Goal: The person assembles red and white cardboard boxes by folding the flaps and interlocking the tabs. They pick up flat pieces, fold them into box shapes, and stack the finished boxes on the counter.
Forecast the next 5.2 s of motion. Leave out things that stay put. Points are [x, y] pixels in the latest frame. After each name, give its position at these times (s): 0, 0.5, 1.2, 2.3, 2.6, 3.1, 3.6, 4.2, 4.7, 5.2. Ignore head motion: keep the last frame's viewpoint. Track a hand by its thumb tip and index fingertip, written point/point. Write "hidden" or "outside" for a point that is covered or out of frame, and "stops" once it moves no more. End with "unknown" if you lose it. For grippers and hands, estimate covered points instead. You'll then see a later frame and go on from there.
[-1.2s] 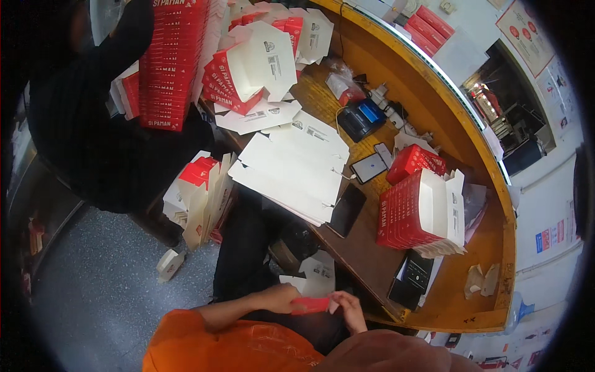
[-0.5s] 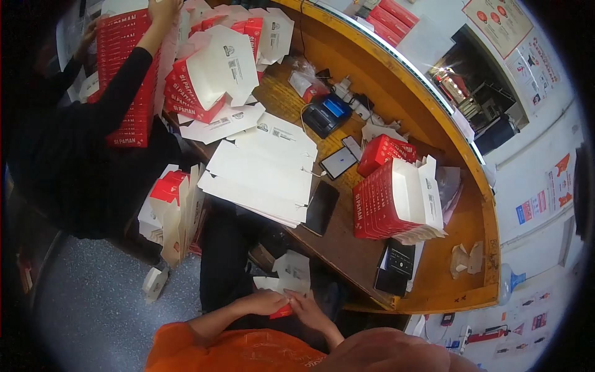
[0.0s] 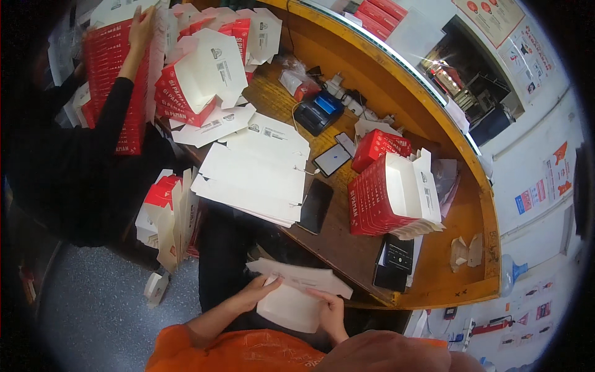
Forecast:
red and white folded cardboard box: [295, 298] [296, 291] [349, 240] [414, 178] [415, 181] [409, 181] [405, 181] [412, 182] stops
flat white and red cardboard box blank: [255, 169] [255, 169] [255, 169] [255, 169] [255, 169] [255, 169] [255, 169] [249, 168] [252, 166] [312, 261]
left hand: [281, 279]/[281, 277] [284, 286]/[270, 255] [259, 187]/[267, 175] [392, 204]/[392, 192] [392, 206]/[394, 194] [402, 216]/[420, 206] [398, 217]/[416, 199] [252, 210]/[262, 189] [267, 181]/[265, 178] [300, 312]/[320, 300]
right hand: [318, 303]/[309, 289] [320, 296]/[321, 275] [337, 293]/[380, 259] [390, 213]/[404, 208] [392, 215]/[395, 212] [394, 228]/[397, 215] [399, 226]/[402, 215] [253, 309]/[244, 294] [195, 338]/[178, 331] [308, 308]/[319, 286]

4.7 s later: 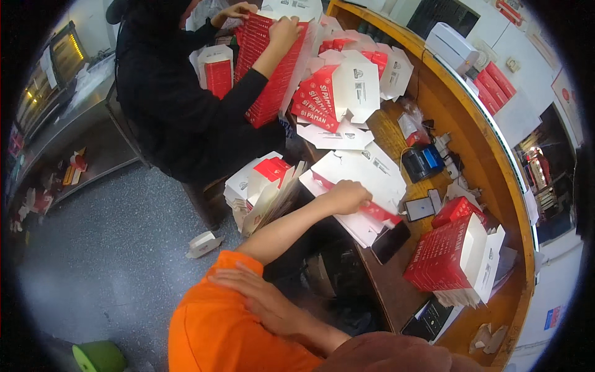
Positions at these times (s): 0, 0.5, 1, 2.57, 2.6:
flat white and red cardboard box blank: [361, 184] [378, 278] [394, 255] [319, 284] [317, 284]
left hand: [363, 203]/[362, 200] [334, 322]/[355, 321] [353, 297]/[354, 292] [331, 299]/[332, 300] [330, 300]/[332, 300]
right hand: [243, 293]/[231, 280] [341, 322]/[361, 309] [358, 326]/[364, 321] [338, 327]/[345, 320] [337, 326]/[342, 319]

